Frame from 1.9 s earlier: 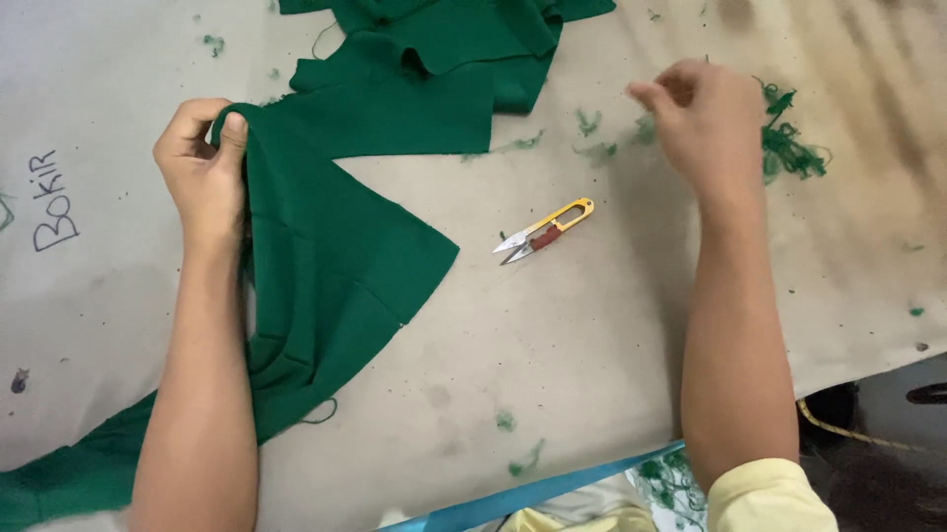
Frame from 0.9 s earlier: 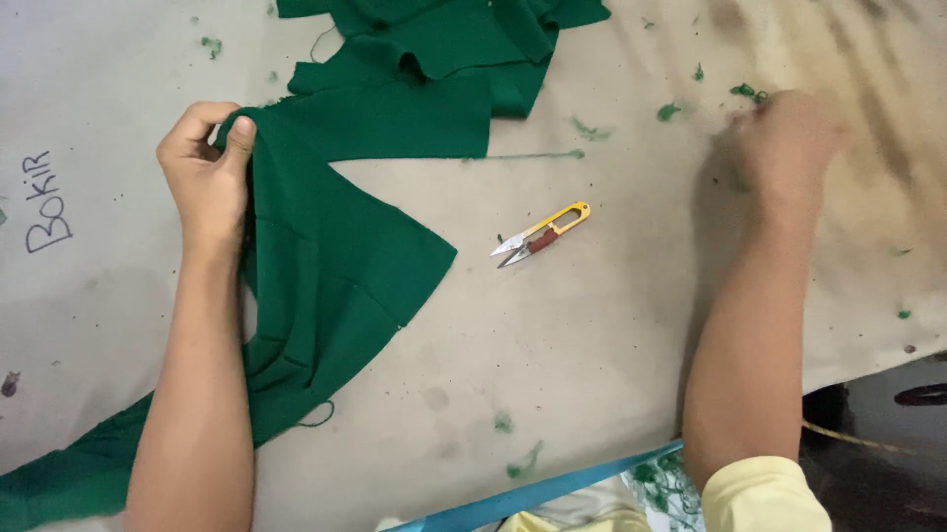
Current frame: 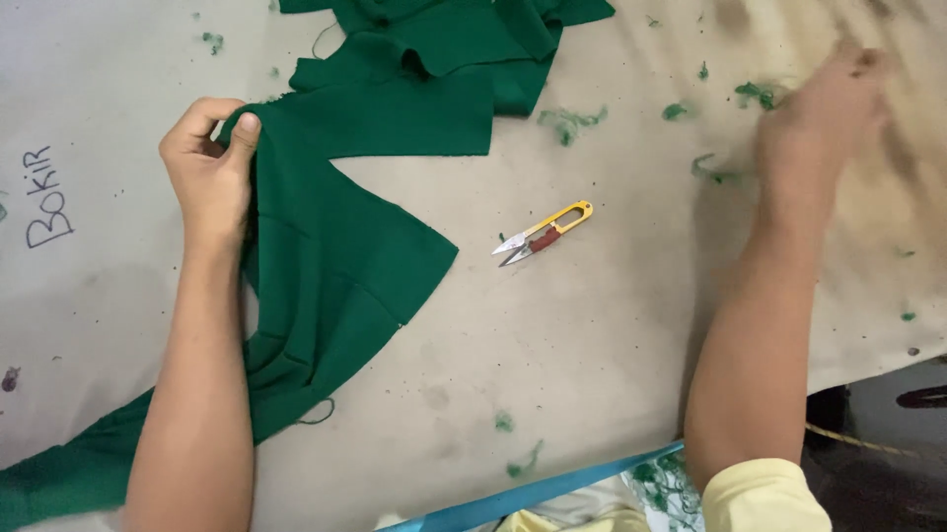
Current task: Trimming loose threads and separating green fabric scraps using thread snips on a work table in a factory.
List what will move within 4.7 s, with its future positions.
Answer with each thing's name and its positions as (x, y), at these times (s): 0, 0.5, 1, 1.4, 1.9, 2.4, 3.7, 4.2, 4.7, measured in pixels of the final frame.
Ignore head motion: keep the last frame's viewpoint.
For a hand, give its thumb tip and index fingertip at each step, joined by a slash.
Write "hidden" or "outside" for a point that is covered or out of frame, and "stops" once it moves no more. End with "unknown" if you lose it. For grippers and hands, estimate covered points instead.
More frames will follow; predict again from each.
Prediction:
long pleated green fabric piece: (308, 304) (328, 318) (333, 320) (333, 319) (343, 323) (347, 326) (337, 322) stops
left hand: (255, 108)/(254, 121) (340, 148)/(359, 120) (429, 272)/(432, 226) (421, 275)/(413, 238) (419, 268)/(430, 185) (419, 272)/(427, 195) (413, 262)/(426, 206) stops
right hand: (799, 119)/(844, 55) (707, 58)/(710, 32) (817, 24)/(730, 27) (654, 62)/(682, 36) (419, 231)/(417, 220) (442, 206)/(442, 208) (457, 242)/(460, 251) (447, 240)/(444, 245) (451, 243)/(454, 250)

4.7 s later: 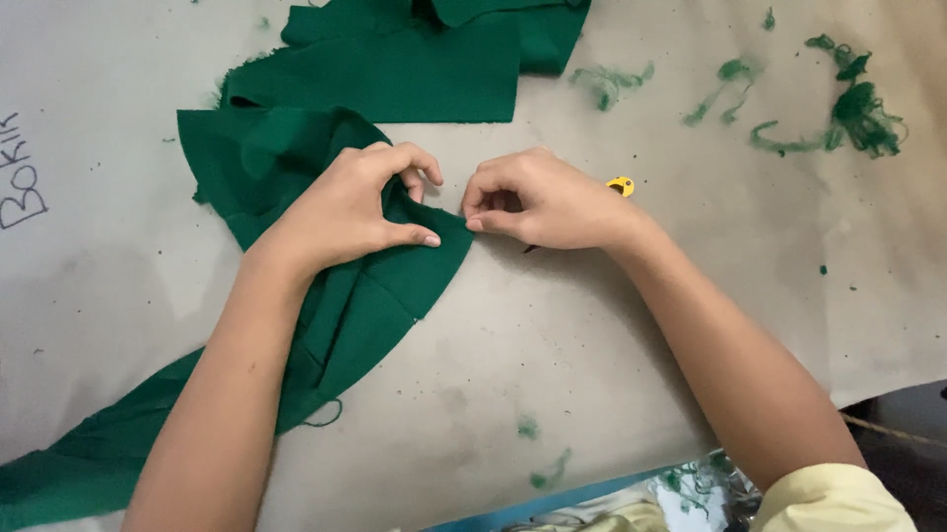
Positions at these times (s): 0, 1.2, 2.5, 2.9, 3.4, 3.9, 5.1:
long pleated green fabric piece: (340, 310) (324, 305) (346, 370) stops
green fabric strip: (379, 80) (379, 80) (361, 85) (355, 216) (245, 180) (297, 185) (311, 167)
left hand: (429, 245)/(442, 183) (99, 42)/(130, 87) (255, 137)/(234, 132) (326, 222)/(294, 175) (23, 139)/outside (70, 162)/(58, 140) (123, 177)/(121, 169)
right hand: (470, 223)/(473, 232) (443, 229)/(451, 219) (521, 163)/(525, 127) (469, 204)/(496, 43) (501, 182)/(505, 176) (523, 155)/(520, 164) (541, 107)/(534, 127)

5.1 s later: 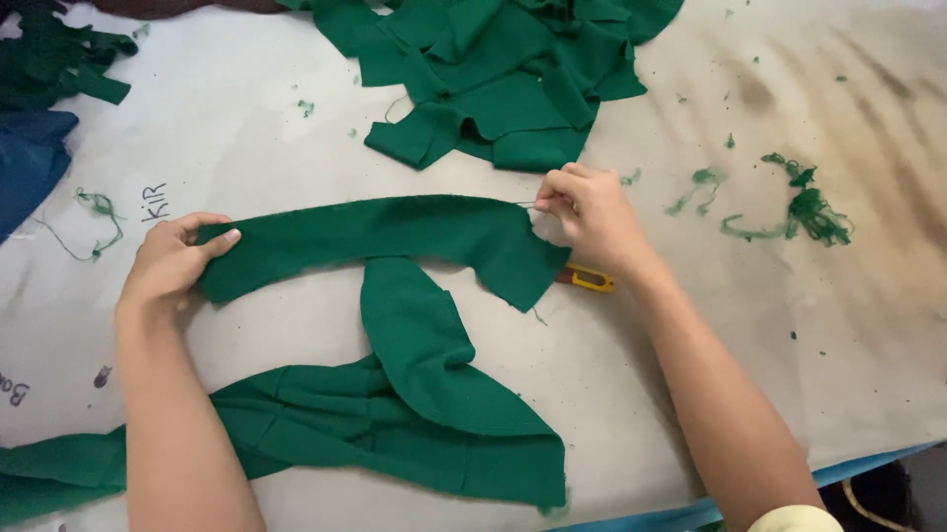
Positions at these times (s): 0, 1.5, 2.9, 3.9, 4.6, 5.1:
green fabric strip: (382, 229) (337, 227) (339, 226) (346, 220) (336, 222) (355, 220)
left hand: (236, 233)/(233, 228) (206, 227)/(199, 216) (206, 226)/(198, 221) (199, 228)/(192, 226) (202, 227)/(197, 222) (258, 206)/(237, 183)
right hand: (550, 197)/(545, 210) (437, 194)/(439, 195) (415, 201)/(410, 194) outside/(871, 5) (452, 185)/(450, 185) (584, 98)/(584, 95)

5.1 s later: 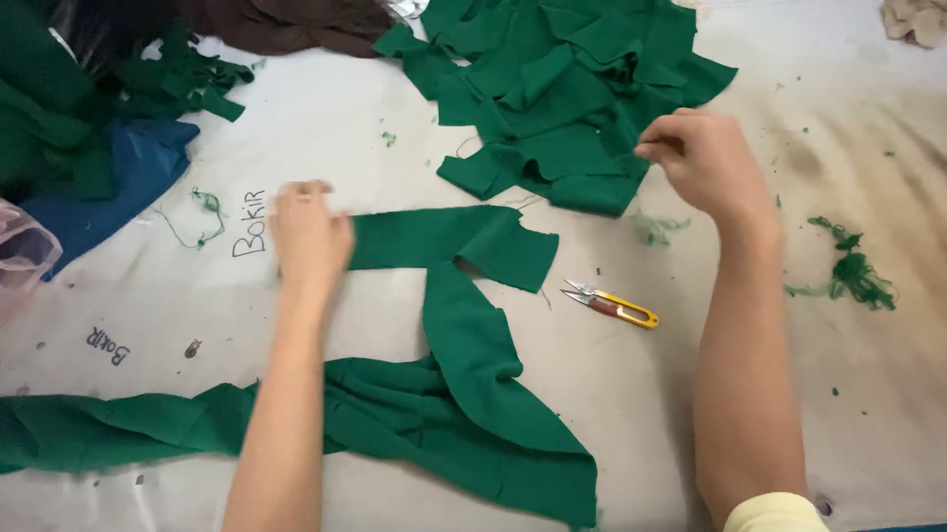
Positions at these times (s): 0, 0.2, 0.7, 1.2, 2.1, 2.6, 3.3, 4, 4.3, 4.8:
green fabric strip: (422, 236) (426, 230) (321, 224) (311, 228) stops
left hand: (340, 216)/(326, 194) (409, 239)/(381, 207) (272, 239)/(236, 223) (276, 236)/(245, 210) (306, 226)/(277, 211) (306, 228)/(276, 211) (304, 228)/(278, 211) (310, 230)/(285, 210) (317, 232)/(295, 212) (315, 231)/(293, 211)
right hand: (641, 149)/(641, 147) (732, 131)/(727, 136) unknown

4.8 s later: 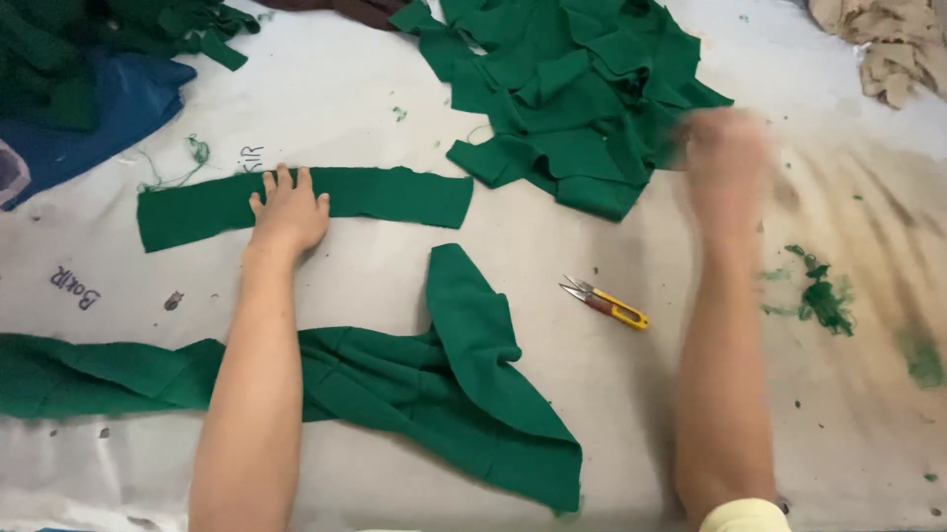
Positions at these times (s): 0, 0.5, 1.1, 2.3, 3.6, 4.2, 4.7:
green fabric strip: (306, 194) (306, 194) (323, 207) (505, 343) (547, 360) (543, 359) (498, 328)
yellow thread snips: (605, 303) (605, 303) (607, 288) (557, 258) (588, 252) (604, 237) (569, 268)
left hand: (325, 195)/(302, 172) (442, 209)/(442, 175) (463, 233)/(466, 227) (439, 221)/(429, 226) (538, 282)/(543, 268) (536, 286)/(533, 267) (438, 200)/(434, 200)
right hand: (697, 131)/(690, 126) (868, 171)/(878, 166) (595, 282)/(593, 277) (528, 257)/(530, 237) (548, 251)/(543, 246) (568, 234)/(564, 232) (540, 281)/(531, 276)

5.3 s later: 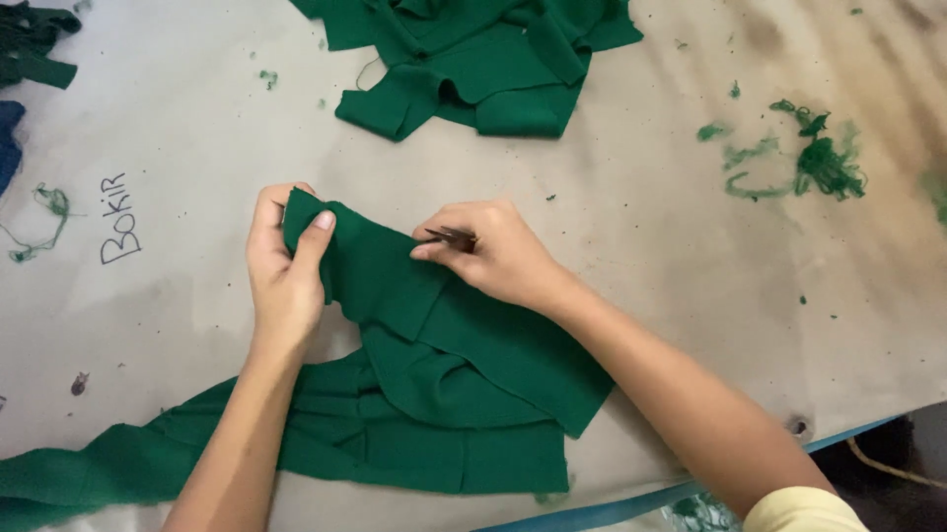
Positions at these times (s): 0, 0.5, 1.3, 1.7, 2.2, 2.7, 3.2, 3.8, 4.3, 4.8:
green fabric strip: (444, 303) (438, 297) (432, 286) (407, 292) (356, 290) (354, 301) stops
yellow thread snips: (459, 239) (532, 156) (459, 221) (532, 156) (536, 155) (546, 153) (476, 243) (482, 229) (467, 255) (451, 257)
left hand: (322, 208)/(314, 208) (294, 200)/(288, 205) (280, 200)/(268, 200) (243, 192)/(233, 199) (154, 195)/(138, 176) (427, 271)/(431, 237) (437, 285)/(433, 267) (437, 283)/(434, 262) (433, 274)/(439, 257) (431, 274)/(438, 258)
right hand: (417, 249)/(406, 239) (486, 155)/(484, 162) (425, 236)/(421, 227) (503, 153)/(503, 179) (520, 166)/(531, 176) (526, 155)/(534, 179) (456, 262)/(444, 266) (453, 241)/(450, 245) (468, 262)/(472, 264) (460, 258)/(462, 268)

